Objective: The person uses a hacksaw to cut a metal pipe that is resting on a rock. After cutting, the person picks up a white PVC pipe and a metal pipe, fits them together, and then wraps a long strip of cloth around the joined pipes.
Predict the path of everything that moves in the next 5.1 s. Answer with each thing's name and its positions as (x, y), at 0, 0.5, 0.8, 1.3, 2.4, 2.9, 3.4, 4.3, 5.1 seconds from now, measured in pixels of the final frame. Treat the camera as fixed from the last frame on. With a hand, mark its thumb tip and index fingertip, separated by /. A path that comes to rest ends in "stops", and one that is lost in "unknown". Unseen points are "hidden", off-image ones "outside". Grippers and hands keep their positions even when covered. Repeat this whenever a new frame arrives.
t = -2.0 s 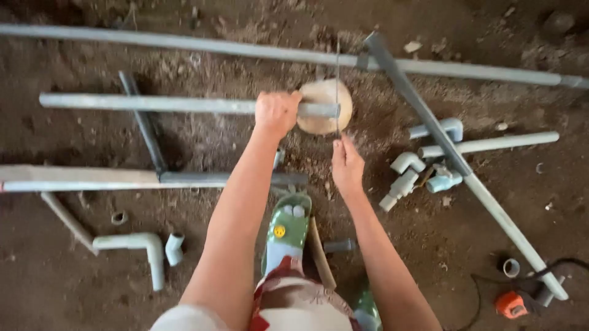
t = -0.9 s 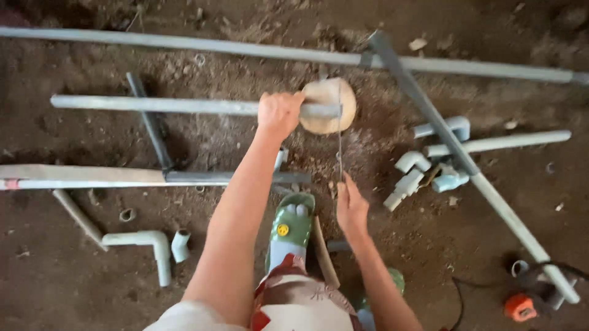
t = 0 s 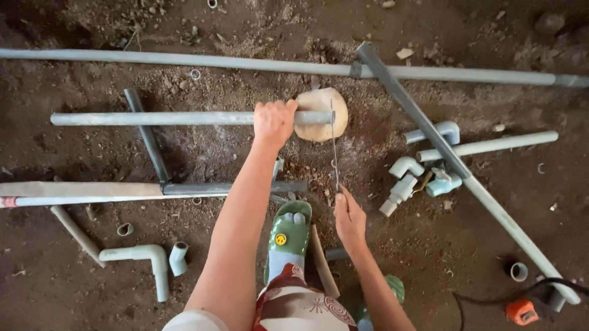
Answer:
gray straight pipe: (193, 119) (196, 128) (200, 135) (196, 120) (193, 122) (197, 127) (195, 127) (201, 128) (200, 128)
thin hand saw with black handle: (335, 156) (340, 155) (345, 152) (347, 154) (335, 150) (331, 106) (329, 105) (333, 124) (336, 149)
left hand: (291, 104)/(287, 113) (288, 117)/(288, 116) (293, 106)/(289, 115) (297, 104)/(296, 109) (291, 108)/(289, 112) (292, 114)/(291, 115) stops
right hand: (342, 197)/(342, 190) (350, 191)/(345, 184) (358, 188)/(353, 182) (362, 191)/(355, 189) (340, 186)/(343, 181) (332, 143)/(335, 139) (332, 137)/(333, 137) (336, 161)/(341, 160) (341, 183)/(344, 178)

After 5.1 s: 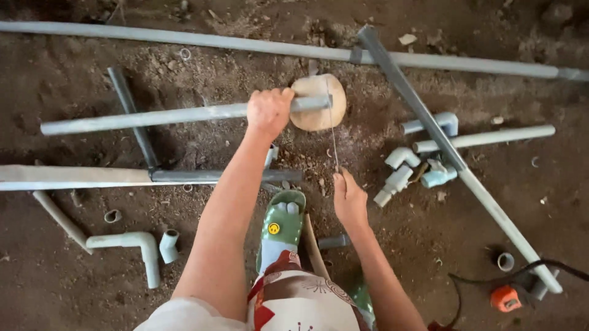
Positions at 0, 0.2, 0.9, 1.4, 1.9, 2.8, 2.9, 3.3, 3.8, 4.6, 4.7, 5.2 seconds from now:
gray straight pipe: (187, 115) (183, 114) (186, 120) (184, 120) (181, 115) (199, 190) (166, 180) (183, 137) (192, 97) (190, 100) (179, 102) (203, 118)
thin hand saw with black handle: (333, 138) (327, 103) (323, 84) (325, 96) (335, 126) (419, 283) (388, 262) (365, 215) (374, 183) (373, 193) (368, 190) (389, 190)
left hand: (284, 99)/(283, 100) (281, 99)/(282, 98) (281, 97)/(279, 98) (281, 96)/(280, 96) (280, 102)/(278, 77) (354, 168)/(350, 121) (334, 164)/(329, 115) (296, 90)/(280, 57) (323, 88)/(335, 51) (318, 87)/(332, 69) (316, 90)/(328, 70) (350, 115)/(348, 78)
right hand: (338, 174)/(340, 168) (327, 134)/(333, 135) (323, 118)/(328, 116) (325, 128)/(329, 128) (338, 163)/(338, 161) outside/(424, 311) (376, 308)/(387, 279) (363, 259)/(371, 231) (357, 245)/(369, 214) (363, 252)/(369, 220) (364, 253)/(369, 218) (380, 252)/(388, 218)

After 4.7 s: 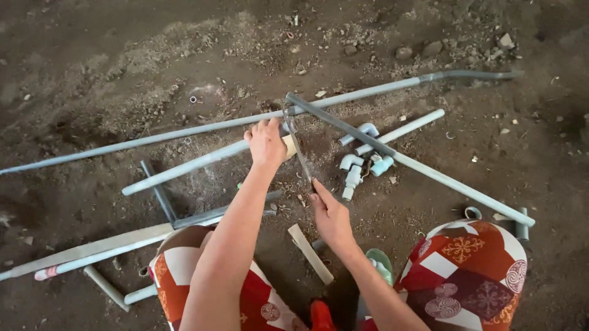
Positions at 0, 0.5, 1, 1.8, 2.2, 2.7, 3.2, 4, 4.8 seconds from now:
gray straight pipe: (206, 159) (218, 160) (227, 166) (222, 168) (219, 166) (221, 164) (222, 165) (224, 166) (227, 172)
thin hand saw with black handle: (300, 156) (307, 149) (312, 146) (308, 152) (308, 150) (310, 151) (311, 152) (315, 154) (316, 157)
left hand: (277, 140)/(278, 128) (295, 142)/(287, 126) (298, 147)/(295, 133) (289, 148)/(289, 136) (292, 146)/(288, 132) (291, 142)/(287, 127) (292, 144)/(291, 130) (297, 149)/(294, 131) (299, 153)/(296, 135)
right hand: (315, 198)/(315, 181) (321, 190)/(322, 173) (323, 184)/(326, 169) (319, 187)/(320, 172) (320, 191)/(322, 175) (322, 191)/(324, 174) (320, 189)/(323, 173) (325, 191)/(328, 176) (326, 195)/(328, 180)

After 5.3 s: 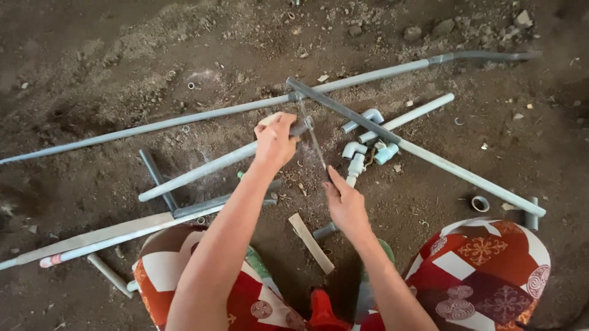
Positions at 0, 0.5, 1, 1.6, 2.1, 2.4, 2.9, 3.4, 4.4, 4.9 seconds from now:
gray straight pipe: (226, 160) (222, 163) (224, 166) (236, 176) (236, 175) (232, 170) (236, 172) (237, 173) (235, 163) (232, 162)
left hand: (299, 139)/(296, 120) (292, 139)/(292, 121) (297, 138)/(291, 121) (313, 155)/(313, 141) (311, 155)/(310, 142) (306, 147)/(302, 132) (308, 151)/(308, 138) (310, 151)/(310, 137) (304, 125)/(303, 124) (302, 120)/(300, 112)
right hand: (329, 186)/(330, 169) (327, 187)/(329, 170) (328, 187)/(331, 172) (335, 181)/(337, 166) (331, 181)/(334, 164) (335, 183)/(336, 166) (334, 184)/(336, 166) (336, 179)/(338, 163) (338, 194)/(338, 173) (340, 191)/(340, 172)

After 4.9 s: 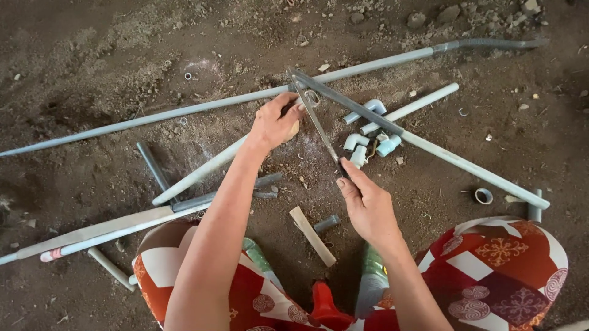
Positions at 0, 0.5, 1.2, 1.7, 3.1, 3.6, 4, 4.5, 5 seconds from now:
gray straight pipe: (232, 152) (231, 150) (246, 164) (248, 167) (246, 169) (234, 156) (238, 159) (236, 160) (233, 158)
thin hand saw with black handle: (322, 135) (325, 136) (339, 129) (338, 131) (336, 135) (331, 139) stops
left hand: (303, 108)/(302, 99) (302, 105)/(299, 99) (326, 137)/(324, 120) (327, 144)/(326, 127) (324, 148)/(322, 132) (306, 118)/(300, 101) (314, 125)/(309, 109) (315, 126)/(306, 110) (308, 119)/(305, 103)

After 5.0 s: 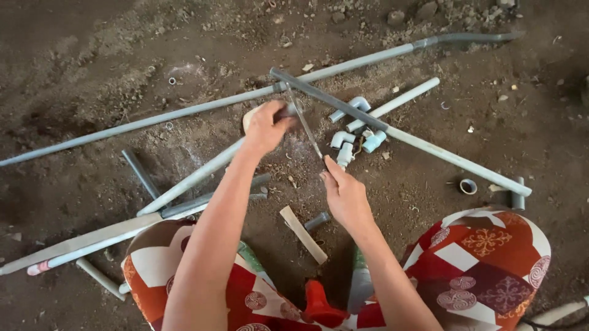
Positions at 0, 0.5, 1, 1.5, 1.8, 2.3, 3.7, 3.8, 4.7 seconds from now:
gray straight pipe: (218, 162) (223, 172) (215, 169) (215, 169) (206, 161) (209, 162) (199, 157) stops
thin hand saw with black handle: (311, 138) (308, 137) (292, 148) (290, 133) (268, 124) (273, 126) (263, 115) stops
left hand: (291, 121)/(286, 105) (298, 141)/(295, 130) (277, 133)/(273, 126) (273, 128)/(265, 115) (253, 129)/(246, 110) (268, 127)/(265, 116) (258, 118)/(257, 109) (260, 117)/(255, 107) (261, 116)/(253, 103)
right hand: (326, 176)/(328, 159) (317, 174)/(322, 168) (294, 173)/(293, 170) (289, 164)/(292, 141) (285, 164)/(281, 139) (286, 159)/(286, 140) (285, 145)/(280, 127) (287, 145)/(283, 126) (280, 146)/(278, 126)

